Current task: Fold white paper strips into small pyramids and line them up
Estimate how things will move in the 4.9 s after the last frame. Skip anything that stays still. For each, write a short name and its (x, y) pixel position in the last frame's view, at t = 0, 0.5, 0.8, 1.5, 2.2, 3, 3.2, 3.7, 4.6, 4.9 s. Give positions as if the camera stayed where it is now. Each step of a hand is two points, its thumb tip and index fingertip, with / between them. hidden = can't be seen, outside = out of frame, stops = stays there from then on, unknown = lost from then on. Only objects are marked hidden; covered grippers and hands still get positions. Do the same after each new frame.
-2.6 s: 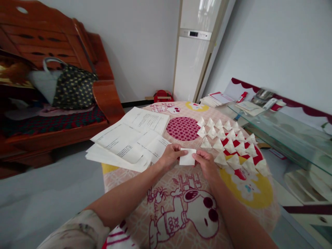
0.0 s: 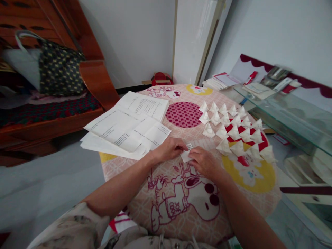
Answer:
left hand: (181, 151)/(187, 153) (182, 158)/(186, 156) (184, 153)/(184, 155) (184, 147)/(181, 149) (185, 147)/(181, 149) (184, 146)/(181, 147) (184, 146)/(181, 148) (179, 143)/(178, 148) (183, 154)/(190, 155) (184, 155)/(190, 154)
right hand: (191, 161)/(190, 163) (189, 158)/(190, 163) (193, 154)/(192, 159) (195, 153)/(198, 159) (197, 154)/(199, 161) (197, 153)/(198, 159) (196, 153)/(196, 155) (194, 153)/(191, 152) (195, 152)/(189, 151) (198, 151)/(195, 153)

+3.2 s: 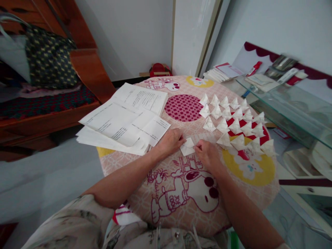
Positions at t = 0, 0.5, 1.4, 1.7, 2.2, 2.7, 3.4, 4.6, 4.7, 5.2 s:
left hand: (184, 140)/(181, 142) (178, 137)/(177, 142) (183, 148)/(190, 150) (184, 149)/(190, 148) (184, 148)/(190, 147) (184, 148)/(190, 148) (184, 147)/(190, 147) (182, 149)/(191, 148) (182, 149)/(191, 148) (181, 145)/(187, 147)
right hand: (196, 147)/(196, 149) (194, 147)/(190, 146) (195, 146)/(189, 145) (197, 145)/(195, 147) (197, 146)/(197, 150) (194, 148)/(196, 151) (193, 146)/(196, 152) (197, 150)/(197, 150) (200, 151)/(199, 150) (191, 146)/(190, 146)

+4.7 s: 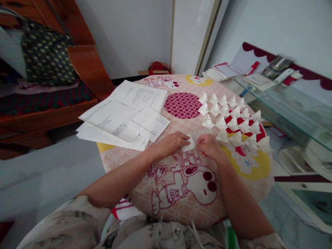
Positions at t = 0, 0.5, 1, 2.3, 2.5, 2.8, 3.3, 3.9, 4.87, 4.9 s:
small folded white paper: (189, 143) (186, 144) (185, 143) (187, 143) (187, 142) (193, 142) (190, 139) (191, 132) (184, 144) (184, 144)
left hand: (181, 145)/(190, 145) (181, 142)/(186, 144) (180, 138)/(183, 135) (184, 140)/(182, 141) (187, 138)/(181, 139) (190, 144)/(182, 144) (191, 136)/(184, 138) (188, 135)/(183, 136) (178, 149)/(183, 146) (179, 150)/(184, 147)
right hand: (198, 147)/(198, 147) (190, 143)/(189, 143) (186, 141)/(187, 143) (191, 142)/(193, 144) (192, 141)/(198, 146) (196, 133)/(199, 140) (193, 134)/(196, 142) (191, 137)/(192, 142) (191, 148)/(189, 152) (191, 148)/(189, 153)

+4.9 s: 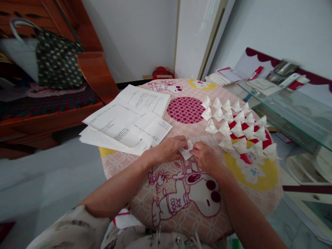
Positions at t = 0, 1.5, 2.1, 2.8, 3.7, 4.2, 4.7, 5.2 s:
left hand: (181, 155)/(187, 152) (183, 144)/(178, 147) (183, 144)/(180, 146) (187, 146)/(189, 148) (186, 146)/(188, 149) (186, 146)/(188, 148) (185, 145)/(188, 145) (182, 143)/(187, 141)
right hand: (193, 153)/(191, 158) (195, 148)/(194, 148) (196, 149)/(194, 148) (196, 148)/(193, 149) (198, 149)/(195, 150) (198, 150)/(196, 149) (191, 147)/(189, 146) (190, 146)/(189, 147)

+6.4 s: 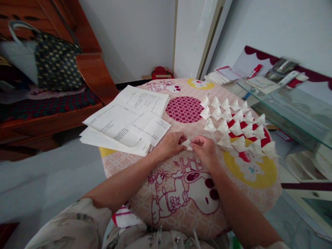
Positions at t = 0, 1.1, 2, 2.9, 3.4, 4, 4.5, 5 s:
small folded white paper: (187, 144) (189, 143) (191, 141) (195, 141) (188, 148) (188, 146) (189, 141) (190, 142)
left hand: (184, 147)/(185, 142) (189, 149)/(185, 151) (192, 148)/(188, 152) (183, 141)/(181, 142) (195, 144)/(189, 146) (191, 138)/(186, 144) (191, 137)/(188, 138) (190, 136)/(186, 140)
right hand: (192, 144)/(191, 144) (189, 149)/(192, 153) (191, 147)/(195, 151) (196, 145)/(200, 150) (188, 152)/(193, 156) (190, 147)/(194, 155) (192, 144)/(192, 149) (191, 145)/(193, 148)

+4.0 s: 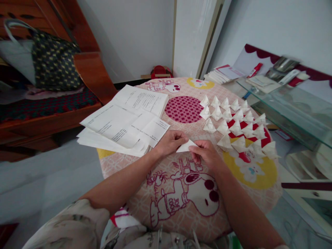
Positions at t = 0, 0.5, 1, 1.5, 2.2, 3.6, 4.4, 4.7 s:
left hand: (190, 139)/(185, 145) (190, 138)/(187, 138) (189, 137)/(185, 141) (190, 138)/(186, 142) (192, 136)/(194, 147) (193, 143)/(190, 149) (191, 143)/(183, 148) (187, 139)/(182, 145)
right hand: (189, 148)/(193, 155) (191, 145)/(191, 150) (190, 146)/(192, 149) (191, 146)/(191, 147) (194, 144)/(189, 143) (191, 144)/(192, 151) (190, 146)/(193, 153) (187, 149)/(189, 158)

